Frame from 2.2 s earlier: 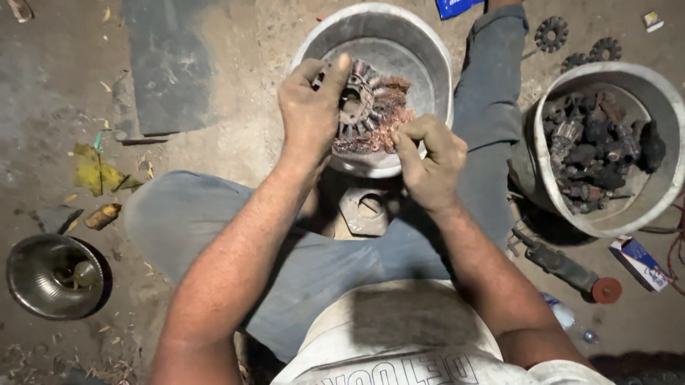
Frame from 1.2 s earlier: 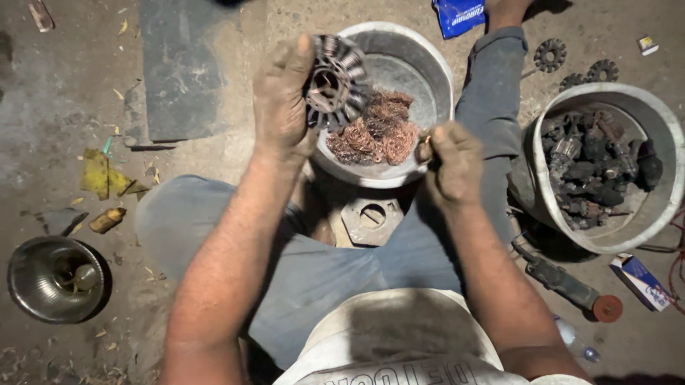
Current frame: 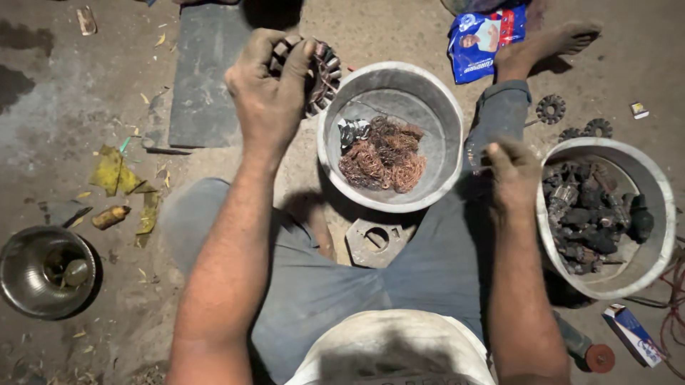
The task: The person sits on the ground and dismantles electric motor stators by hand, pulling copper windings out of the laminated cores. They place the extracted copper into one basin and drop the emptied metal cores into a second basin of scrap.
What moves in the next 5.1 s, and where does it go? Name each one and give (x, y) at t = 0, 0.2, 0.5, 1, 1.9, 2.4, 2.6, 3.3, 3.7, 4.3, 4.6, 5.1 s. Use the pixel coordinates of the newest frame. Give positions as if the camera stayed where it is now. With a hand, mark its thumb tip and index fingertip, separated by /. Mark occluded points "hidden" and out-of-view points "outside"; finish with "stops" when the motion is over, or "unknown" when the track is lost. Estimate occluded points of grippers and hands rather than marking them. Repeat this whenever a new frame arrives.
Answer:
round motor stator with copper windings: (310, 77) (333, 88) (337, 97) (319, 80) (270, 48) (255, 56) (235, 44) (302, 75) (295, 65) (293, 56) (323, 86) (323, 77)
thin copper wire strand: (482, 152) (449, 143) (387, 127) (404, 134) (438, 133) (501, 127) (472, 128) (376, 105) (372, 115) (399, 112) (384, 111) (355, 110)
left hand: (305, 43)/(294, 49) (330, 49)/(322, 57) (325, 55)/(331, 64) (301, 38)/(309, 51) (248, 17)/(248, 27) (222, 4)/(233, 27) (201, 1)/(212, 16) (276, 26)/(290, 46) (270, 26)/(285, 45) (264, 19)/(276, 34) (297, 38)/(315, 56) (294, 44)/(303, 58)
right hand: (497, 139)/(502, 136) (473, 147)/(484, 131) (397, 136)/(394, 126) (420, 137)/(416, 130) (455, 139)/(454, 133) (503, 136)/(507, 134) (491, 138)/(495, 136) (396, 113)/(389, 108) (385, 117)/(378, 113) (418, 121)/(412, 114) (399, 119)/(401, 97) (369, 116)/(364, 107)

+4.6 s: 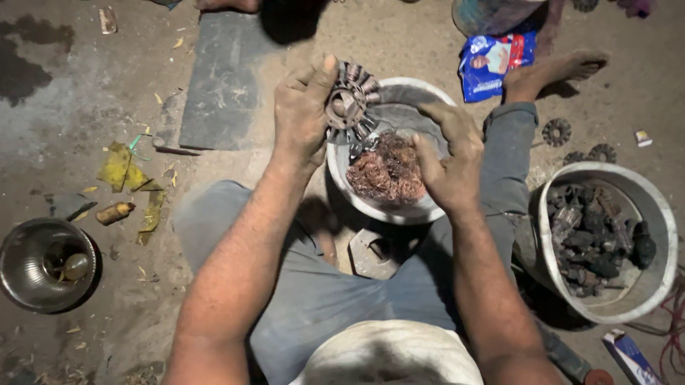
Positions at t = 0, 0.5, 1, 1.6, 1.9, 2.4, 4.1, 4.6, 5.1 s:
round motor stator with copper windings: (347, 104) (347, 95) (352, 96) (339, 90) (349, 93) (360, 104) (341, 94) (338, 99) (354, 96)
thin copper wire strand: (403, 130) (376, 128) (389, 127) (393, 144) (393, 138) (393, 127) hidden (388, 129) (398, 122)
left hand: (326, 57)/(341, 74) (322, 63)/(329, 75) (334, 60)/(342, 69) (321, 57)/(333, 63) (343, 64)/(338, 68) (348, 69)/(348, 77) (335, 54)/(336, 58) (329, 62)/(328, 65) (347, 62)/(339, 69)
right hand: (417, 139)/(421, 119) (390, 135)/(385, 126) (402, 134)/(397, 128) (406, 146)/(400, 141) (422, 133)/(422, 115) (400, 127)/(398, 124) (451, 127)/(501, 44) (397, 123)/(394, 93) (401, 127)/(402, 124)

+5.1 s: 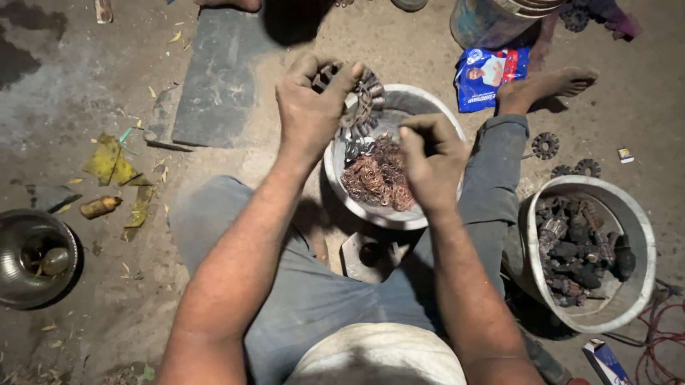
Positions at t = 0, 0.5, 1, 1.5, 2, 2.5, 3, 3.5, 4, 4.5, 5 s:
round motor stator with copper windings: (355, 98) (333, 87) (344, 92) (341, 90) (362, 62) (347, 63) (341, 63) (346, 67) (348, 77) (370, 82) (349, 75)
thin copper wire strand: (397, 126) (403, 145) (379, 124) (390, 117) (394, 123) (397, 127) (354, 145) (363, 138) (370, 132) (377, 127) (368, 135)
left hand: (350, 64)/(342, 71) (318, 48)/(318, 56) (344, 57)/(328, 61) (328, 50)/(333, 60) (373, 41)/(370, 38) (358, 24)/(351, 31) (331, 27)/(341, 55) (336, 43)/(336, 43) (341, 54)/(337, 48) (377, 51)/(369, 48) (347, 41)/(348, 62)
right hand: (400, 131)/(401, 129) (407, 141)/(410, 141) (388, 133)/(389, 122) (400, 125)/(395, 122) (444, 104)/(441, 100) (425, 112)/(430, 99) (371, 128)/(365, 123) (406, 140)/(401, 136) (386, 150)/(386, 141) (409, 120)/(397, 114) (400, 129)/(391, 118)

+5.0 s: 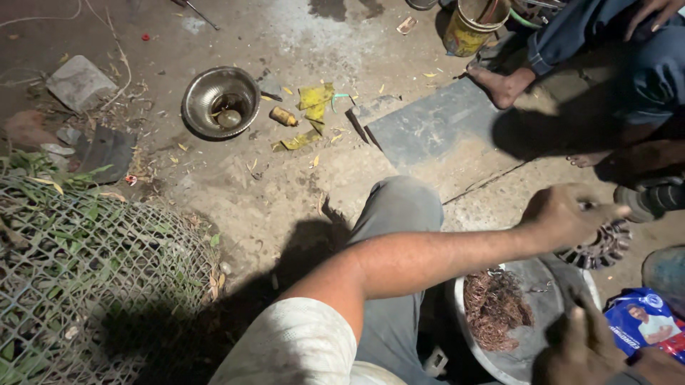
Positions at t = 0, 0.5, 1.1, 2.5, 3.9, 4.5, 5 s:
round motor stator with copper windings: (594, 237) (609, 256) (603, 260) (588, 275) (593, 280) (605, 299) (599, 297)
thin copper wire strand: (548, 287) (551, 289) (549, 293) hidden hidden (614, 328) (618, 332)
left hand: (632, 220)/(600, 227) (648, 242)/(629, 236) (645, 250)/(624, 242) (632, 280)/(607, 259) (633, 287)/(618, 268) (640, 277)/(618, 277) (635, 273)/(611, 276)
right hand: (588, 314)/(585, 297) (608, 337)/(609, 330) (571, 326)/(579, 314) (567, 336)/(570, 325) (593, 332)/(606, 327) (619, 342)/(620, 333) (624, 347)/(627, 338)

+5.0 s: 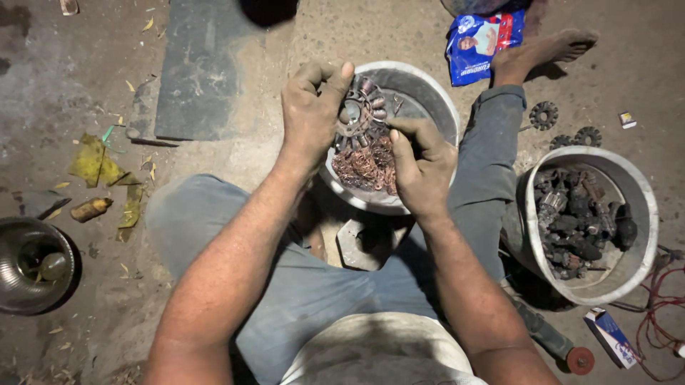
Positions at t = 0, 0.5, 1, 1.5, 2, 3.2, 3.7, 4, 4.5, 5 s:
round motor stator with copper windings: (355, 111) (354, 114) (348, 113) (350, 119) (348, 112) (346, 88) (351, 99) (357, 105) (361, 105) (357, 109)
thin copper wire strand: (385, 124) (376, 139) (366, 148) (367, 157) (346, 155) (375, 135) (368, 139) (365, 142) (379, 137) (378, 147)
left hand: (349, 68)/(347, 85) (347, 68)/(343, 86) (340, 69)/(338, 87) (354, 75)/(347, 90) (331, 68)/(337, 93) (331, 48)/(335, 62) (332, 58)/(334, 72) (341, 66)/(338, 77) stops
right hand: (398, 131)/(394, 122) (384, 154)/(390, 138) (370, 153)/(374, 150) (374, 164)/(378, 164) (356, 160)/(358, 151) (382, 138)/(378, 133) (360, 147)/(359, 138) (367, 146)/(368, 150) (380, 143)/(380, 144) (382, 152)/(380, 151)

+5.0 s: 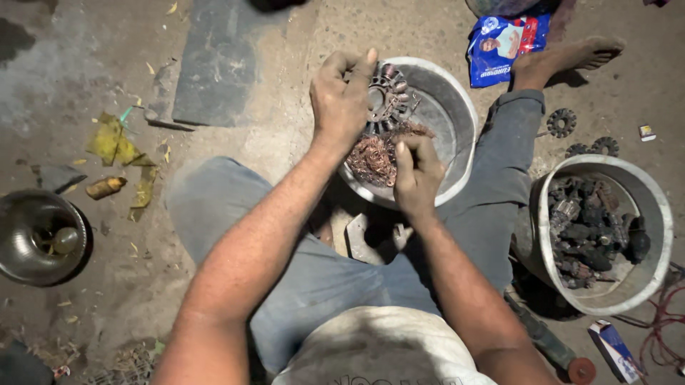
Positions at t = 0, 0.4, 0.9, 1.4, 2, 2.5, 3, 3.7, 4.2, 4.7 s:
thin copper wire strand: (399, 139) (393, 141) (388, 132) (394, 131) (399, 130) (398, 132) (410, 134) (428, 130) (393, 139) (413, 130)
left hand: (371, 51)/(366, 69) (369, 55)/(369, 82) (365, 48)/(362, 68) (366, 51)/(365, 69) (380, 51)/(376, 64) (374, 50)/(371, 66) (387, 70)/(384, 75) (386, 63)/(378, 68) (371, 56)/(367, 65) (387, 64)/(376, 69)
right hand: (402, 144)/(400, 143) (389, 146)/(390, 144) (390, 138)/(386, 136) (386, 148)/(389, 141) (399, 133)/(397, 139) (398, 134)/(397, 135) (407, 142)/(410, 139) (432, 137)/(430, 141) (397, 146)/(402, 132) (416, 133)/(414, 133)

